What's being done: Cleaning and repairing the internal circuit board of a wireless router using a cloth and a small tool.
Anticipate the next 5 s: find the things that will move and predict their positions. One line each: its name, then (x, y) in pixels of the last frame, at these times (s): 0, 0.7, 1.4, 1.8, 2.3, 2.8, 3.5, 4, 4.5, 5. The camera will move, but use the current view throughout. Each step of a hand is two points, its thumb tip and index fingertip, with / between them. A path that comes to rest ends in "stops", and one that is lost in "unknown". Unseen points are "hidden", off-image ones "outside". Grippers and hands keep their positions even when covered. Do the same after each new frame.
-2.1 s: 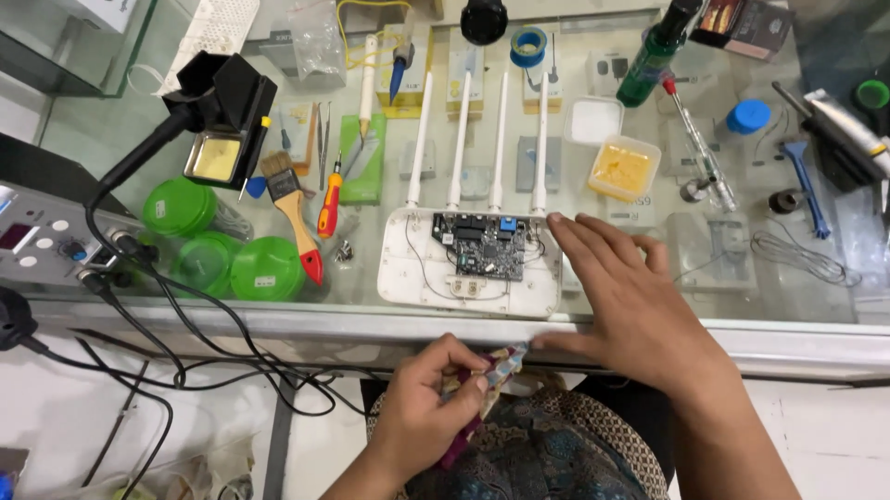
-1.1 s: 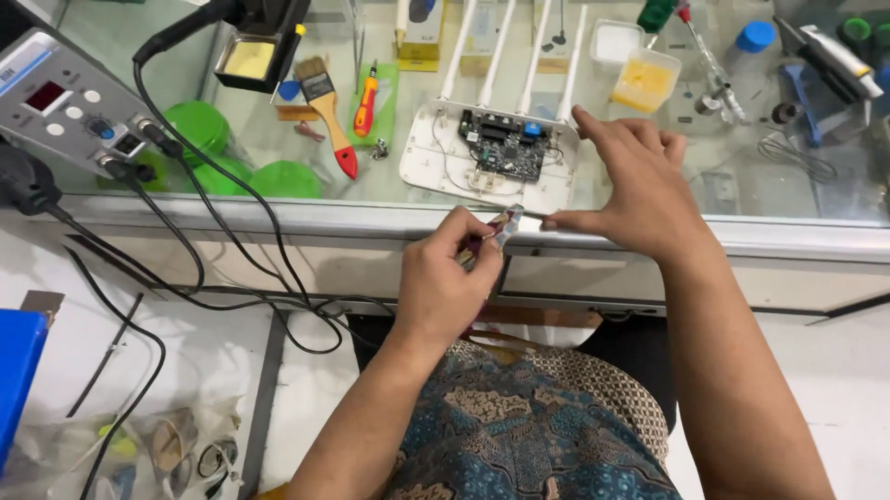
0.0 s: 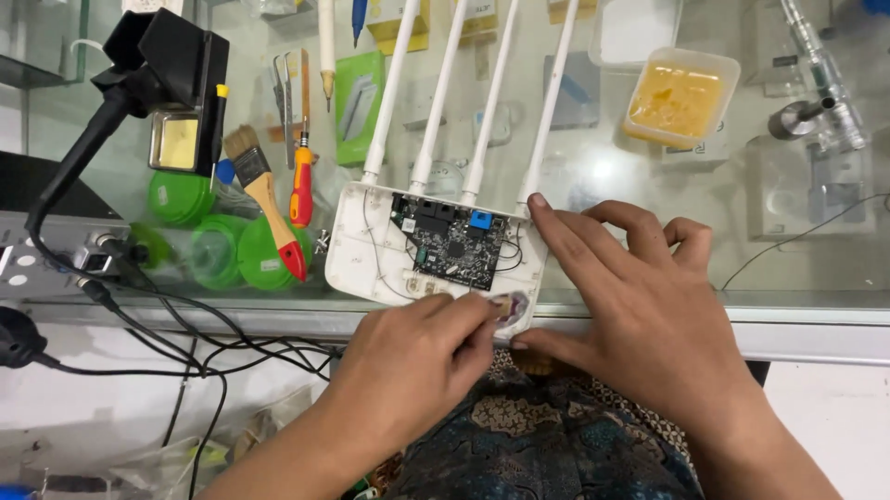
white four-antenna router with exposed circuit board: (438, 253) (439, 249) (444, 243) (443, 239) (463, 220) (455, 224) (467, 226) (459, 218) (441, 219) (406, 219)
patterned purple cloth wrapped around a small tool: (506, 308) (511, 311) (512, 293) (518, 290) (492, 296) (325, 280) (334, 280) (354, 270) (363, 281) (348, 269)
left hand: (484, 341)/(486, 331) (493, 341)/(500, 324) (494, 310)/(479, 299) (494, 310)/(493, 295) (477, 315)/(480, 284) (489, 315)/(474, 318) (492, 320)/(483, 326) (506, 317)/(491, 327) (509, 327)/(496, 331) (498, 315)/(490, 311)
right hand: (520, 342)/(539, 201) (511, 337)/(538, 213) (499, 348)/(537, 217) (500, 349)/(538, 218) (501, 353)/(535, 220) (503, 345)/(536, 218) (506, 354)/(544, 222) (512, 353)/(539, 227) (515, 351)/(538, 229) (507, 358)/(538, 227)

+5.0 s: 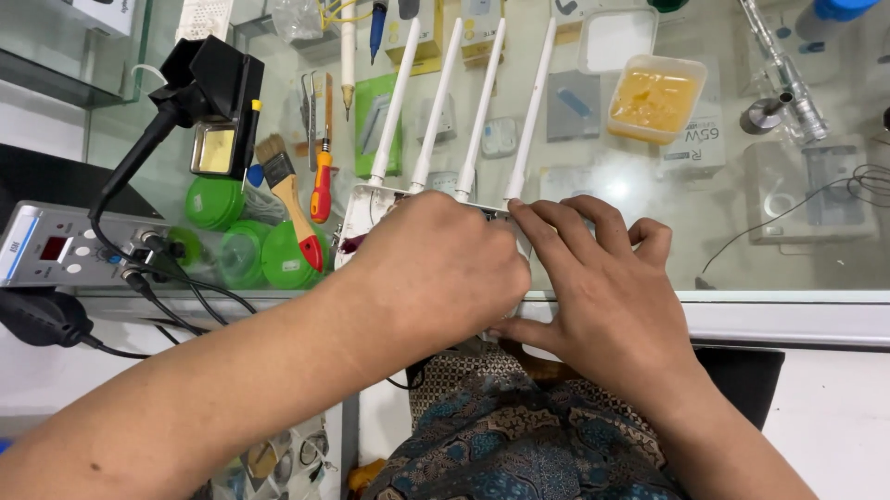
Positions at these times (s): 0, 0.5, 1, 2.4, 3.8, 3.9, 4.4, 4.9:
white four-antenna router with exposed circuit board: (403, 203) (398, 205) (437, 246) (433, 236) stops
patterned purple cloth wrapped around a small tool: (352, 244) (359, 247) (435, 283) (455, 303) (450, 311) (466, 314) (483, 298) (455, 294)
left hand: (485, 290)/(478, 286) (501, 292)/(488, 294) (425, 312)/(448, 282) (448, 330)/(468, 289) (436, 345)/(465, 303) (451, 346)/(481, 304) (467, 339)/(500, 290) (441, 329)/(470, 288)
right hand: (495, 332)/(520, 209) (499, 330)/(518, 209) (497, 330)/(518, 204) (483, 323)/(505, 205) (481, 322)/(507, 204) (489, 313)/(506, 203) (489, 312)/(507, 203) (489, 325)/(506, 205)

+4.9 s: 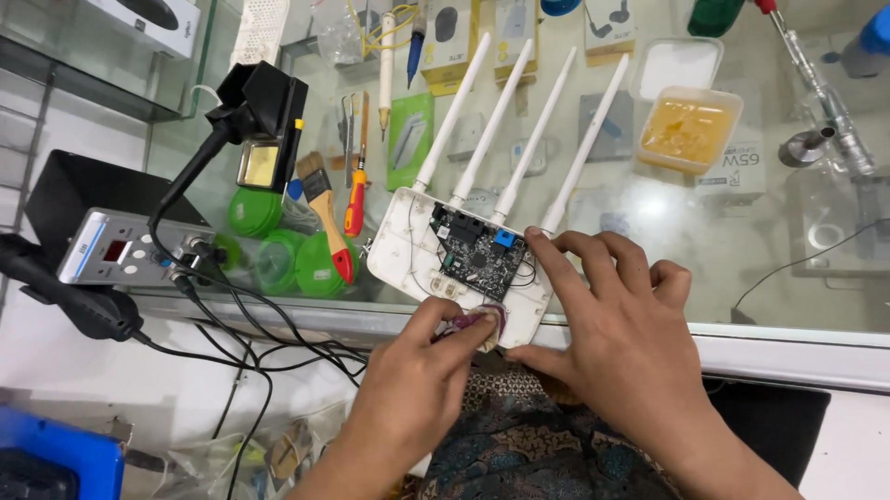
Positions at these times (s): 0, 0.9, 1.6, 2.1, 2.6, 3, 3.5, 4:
white four-antenna router with exposed circuit board: (466, 264) (476, 255) (467, 259) (457, 260) (457, 260) (457, 260) (451, 253) (446, 256)
patterned purple cloth wrapped around a small tool: (480, 325) (497, 336) (507, 328) (432, 408) (469, 429) (674, 343) (542, 278) (540, 264)
left hand: (465, 359)/(496, 319) (476, 357)/(523, 340) (486, 350)/(520, 333) (424, 413)/(428, 395) (470, 405)/(499, 384) (450, 355)/(402, 263) (509, 357)/(460, 204) (505, 348)/(463, 202)
right hand: (513, 357)/(534, 240) (526, 348)/(549, 230) (529, 354)/(542, 234) (534, 369)/(568, 260) (449, 425)/(454, 426) (672, 363)/(714, 329) (579, 315)/(545, 275) (591, 317)/(540, 264)

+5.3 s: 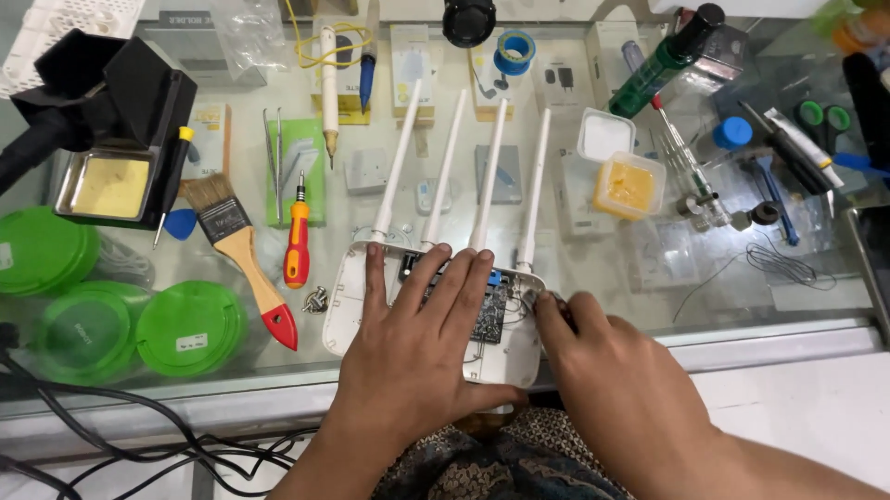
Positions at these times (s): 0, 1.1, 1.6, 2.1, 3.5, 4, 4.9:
white four-antenna router with exposed circuit board: (437, 311) (460, 324) (460, 324) (460, 324) (460, 324) (460, 324) (458, 312)
patterned purple cloth wrapped around a small tool: (551, 303) (616, 418) (627, 386) (655, 488) hidden (322, 375) (350, 313)
left hand: (529, 397)/(483, 256) (551, 443)/(514, 306) (654, 423)/(633, 377) (639, 496)/(641, 485) outside (322, 413)/(327, 380) (356, 361)/(357, 331)
right hand: (590, 360)/(545, 296) (614, 390)/(614, 376) (618, 419)/(658, 359) (672, 488)/(639, 397) outside (505, 409)/(551, 256) (468, 392)/(504, 274)

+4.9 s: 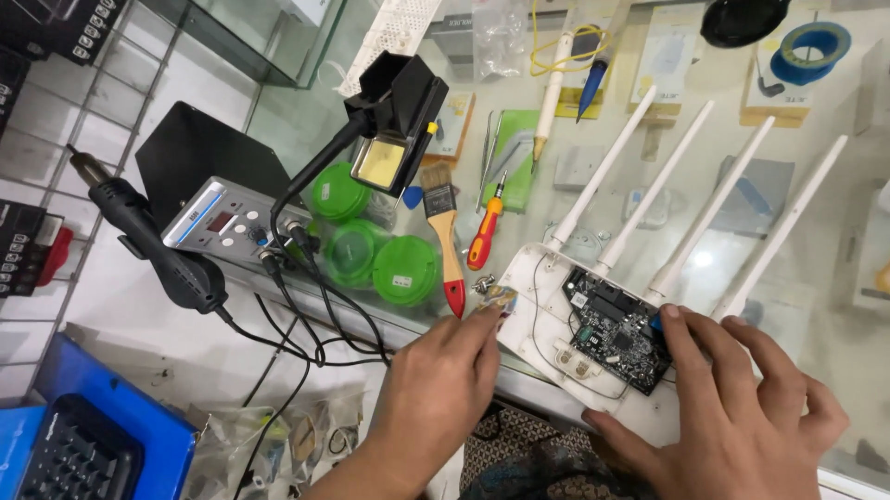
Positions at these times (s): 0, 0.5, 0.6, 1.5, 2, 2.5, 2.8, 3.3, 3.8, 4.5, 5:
white four-antenna router with exposed circuit board: (598, 337) (599, 340) (599, 340) (614, 356) (621, 358) (619, 357) stops
patterned purple cloth wrapped around a small tool: (499, 301) (509, 304) (498, 295) (532, 329) (514, 354) (542, 383) (534, 374) (549, 332) (561, 354) (547, 307) (557, 317)
left hand: (492, 342)/(500, 318) (496, 324)/(515, 313) (492, 317)/(509, 307) (516, 347)/(509, 355) (509, 364)/(517, 354) (528, 385)/(536, 381) (524, 391)/(535, 385) (534, 370)/(539, 345) (545, 362)/(554, 355) (539, 318)/(541, 315) (537, 315)/(553, 316)
right hand: (591, 417)/(674, 316) (591, 415)/(674, 313) (591, 415)/(673, 314) (601, 411)/(686, 330) stops

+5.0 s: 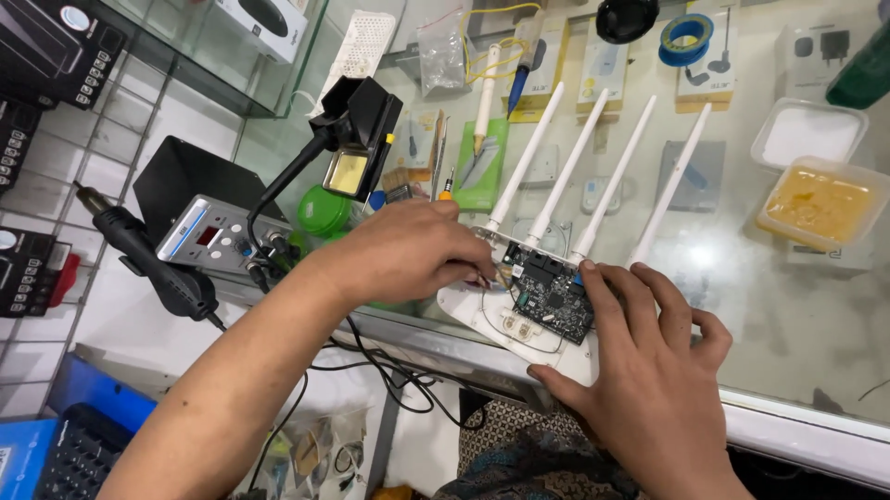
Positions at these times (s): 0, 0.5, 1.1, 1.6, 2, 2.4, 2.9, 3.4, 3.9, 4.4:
patterned purple cloth wrapped around a small tool: (492, 278) (492, 283) (493, 283) (492, 281) (489, 279) (495, 287) (490, 292) (482, 285) (475, 277) (483, 349)
left hand: (474, 277)/(489, 278) (479, 280)/(489, 283) (481, 293)/(496, 283) (472, 284)/(488, 283) (473, 295)/(484, 288) (489, 297)/(500, 293) (476, 287)/(470, 301) (471, 279)/(476, 281) (473, 295)/(479, 285) (471, 363)/(488, 339)

